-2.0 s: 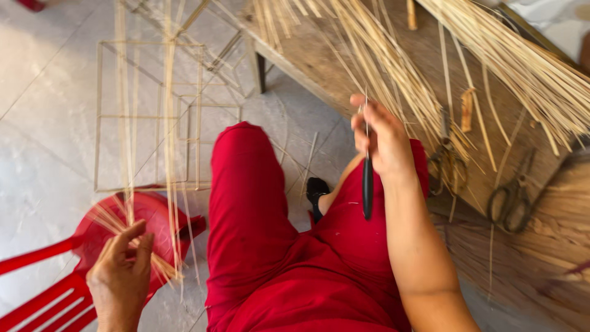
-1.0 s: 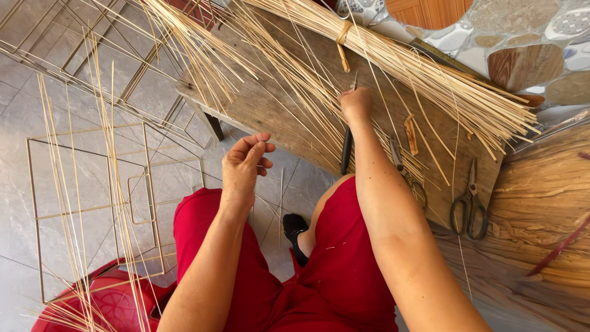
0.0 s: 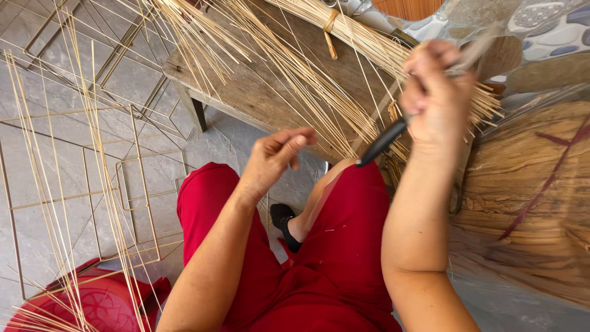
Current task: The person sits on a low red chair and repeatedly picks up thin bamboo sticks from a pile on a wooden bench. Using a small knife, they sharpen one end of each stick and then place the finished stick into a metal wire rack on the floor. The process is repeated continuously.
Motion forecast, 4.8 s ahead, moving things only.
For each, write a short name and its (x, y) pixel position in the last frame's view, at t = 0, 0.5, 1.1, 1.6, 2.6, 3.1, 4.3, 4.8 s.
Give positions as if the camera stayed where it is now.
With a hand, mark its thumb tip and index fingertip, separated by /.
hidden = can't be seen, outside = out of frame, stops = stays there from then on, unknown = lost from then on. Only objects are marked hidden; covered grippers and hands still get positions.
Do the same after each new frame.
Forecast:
small knife with black handle: (419, 106) (348, 161) (349, 227) (359, 235) (382, 224) (416, 214) (333, 264) (364, 239)
thin bamboo stick: hidden (305, 136) (301, 189) (327, 218) (340, 215) (313, 255) (318, 223) (336, 222)
left hand: (303, 140)/(309, 133) (301, 150)/(304, 153) (292, 206)/(298, 214) (289, 278)/(293, 278) (258, 308)/(265, 301) outside/(220, 331) (293, 271)/(293, 269) (274, 299)/(277, 295)
right hand: (423, 51)/(427, 54) (357, 106)/(337, 115) (335, 194)/(313, 168) (342, 216)/(330, 206) (372, 199)/(363, 189) (418, 182)/(411, 172) (315, 251)/(303, 238) (352, 216)/(342, 206)

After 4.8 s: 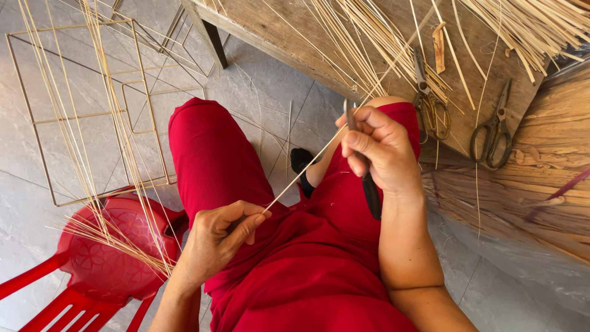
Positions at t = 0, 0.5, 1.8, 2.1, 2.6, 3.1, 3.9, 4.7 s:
small knife with black handle: (362, 161) (358, 170) (347, 177) (344, 167) (325, 176) (318, 188) (331, 167) (318, 171)
thin bamboo stick: (332, 140) (329, 144) (309, 138) (318, 142) (303, 141) (299, 141) (303, 149) (115, 154)
left hand: (259, 215)/(264, 213) (288, 197)/(293, 192) (269, 199)/(274, 197) (274, 199)/(278, 196) (266, 203)/(270, 201) (268, 196)/(273, 193) (261, 224)/(262, 212) (129, 203)/(121, 193)
right hand: (350, 133)/(342, 123) (343, 149)/(332, 126) (328, 154)/(313, 127) (323, 148)/(313, 133) (305, 160)/(296, 151) (293, 173)/(280, 160) (311, 146)/(304, 137) (296, 146)/(284, 130)

